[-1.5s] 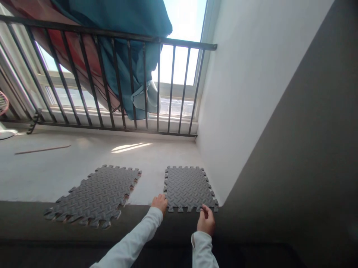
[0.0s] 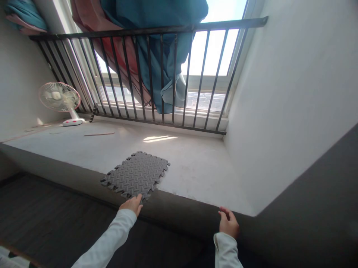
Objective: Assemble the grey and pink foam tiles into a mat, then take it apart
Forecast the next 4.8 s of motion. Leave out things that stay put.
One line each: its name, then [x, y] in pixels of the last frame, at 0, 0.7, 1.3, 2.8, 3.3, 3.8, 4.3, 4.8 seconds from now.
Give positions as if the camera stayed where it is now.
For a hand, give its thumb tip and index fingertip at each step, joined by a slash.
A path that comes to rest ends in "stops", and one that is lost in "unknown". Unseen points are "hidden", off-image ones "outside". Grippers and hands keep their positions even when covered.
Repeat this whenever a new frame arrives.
grey foam tile: [137, 173] [137, 172] [137, 172] [137, 172] [136, 172] [136, 172] [136, 171] [131, 168]
left hand: [139, 205]/[141, 199] [141, 200]/[141, 193] [142, 200]/[140, 190] [146, 199]/[148, 189] [143, 196]/[148, 188] [146, 198]/[148, 190] [148, 193]/[147, 189] [145, 188]/[144, 184]

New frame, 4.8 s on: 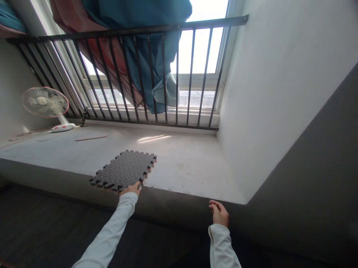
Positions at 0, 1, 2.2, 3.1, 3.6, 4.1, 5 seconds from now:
grey foam tile: [125, 168] [132, 172] [172, 185] [206, 175] [210, 178] stops
left hand: [141, 187]/[140, 184] [150, 189]/[150, 183] [143, 203]/[149, 190] [189, 192]/[189, 183] [193, 198]/[193, 189] [151, 188]/[153, 184] [145, 185]/[148, 181]
right hand: [212, 204]/[211, 202] [211, 203]/[209, 201] [212, 203]/[211, 201] [220, 207]/[219, 204] [217, 203]/[216, 201] [210, 208]/[210, 196] [207, 206]/[208, 196]

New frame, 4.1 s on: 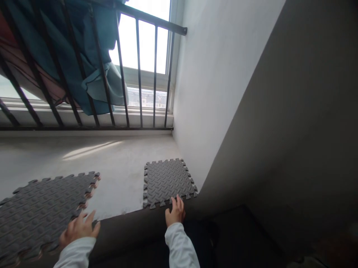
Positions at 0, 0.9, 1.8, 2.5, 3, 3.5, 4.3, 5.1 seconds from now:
grey foam tile: [42, 212] [42, 215] [108, 190] [112, 189] stops
left hand: [93, 221]/[96, 215] [80, 224]/[85, 215] [135, 202]/[138, 198] [140, 204]/[143, 200] [143, 207]/[145, 202] [144, 209]/[146, 199] [143, 198]/[146, 192] [140, 199]/[147, 186]

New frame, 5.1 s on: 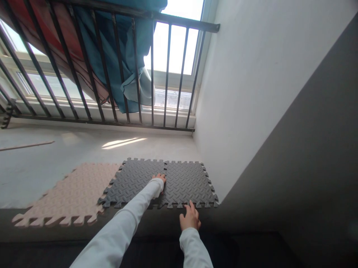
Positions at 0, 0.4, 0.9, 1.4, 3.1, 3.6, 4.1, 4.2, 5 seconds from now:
pink foam tile: [73, 194] [73, 194] [73, 194] [73, 194] [73, 183] [60, 162] [170, 158] [182, 158] [180, 155]
left hand: [159, 195]/[166, 184] [160, 196]/[167, 182] [162, 185]/[166, 177] [166, 180]/[168, 171] [52, 202]/[53, 206] [77, 150]/[70, 151] unknown
right hand: [185, 216]/[183, 206] [185, 216]/[183, 206] [185, 215]/[183, 205] [187, 212]/[184, 204] [185, 215]/[183, 206] [183, 214]/[181, 206] [186, 219]/[183, 207] [187, 218]/[183, 207] [182, 176]/[185, 169]

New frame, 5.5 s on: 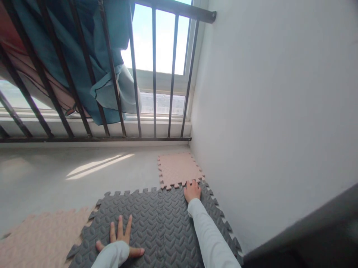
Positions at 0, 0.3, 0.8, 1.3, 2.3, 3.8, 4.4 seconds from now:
right hand: [186, 187]/[187, 182] [186, 184]/[187, 183] [182, 184]/[186, 181] [195, 180]/[195, 178] [199, 183]/[198, 183] [194, 189]/[192, 182] [186, 190]/[182, 185]

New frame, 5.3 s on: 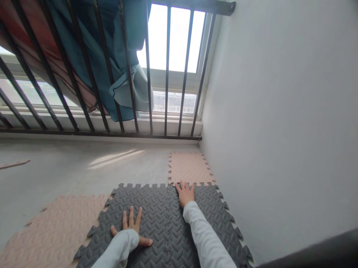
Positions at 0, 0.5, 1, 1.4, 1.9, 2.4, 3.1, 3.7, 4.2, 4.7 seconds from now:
pink foam tile: [59, 232] [59, 232] [59, 232] [59, 232] [59, 232] [59, 232] [59, 232] [50, 240] [52, 237] [51, 214]
left hand: [149, 241]/[141, 209] [150, 241]/[142, 208] [150, 241]/[141, 209] [150, 240]/[141, 209] [150, 240]/[141, 209] [150, 239]/[141, 208] [142, 243]/[135, 218] outside outside [3, 264]/[5, 263]
right hand: [182, 189]/[177, 183] [178, 189]/[176, 183] [178, 193]/[176, 183] [192, 191]/[194, 179] [202, 192]/[207, 181] [203, 194]/[207, 184] outside/[200, 248] outside/[199, 246] outside/[199, 246] outside/[198, 246]

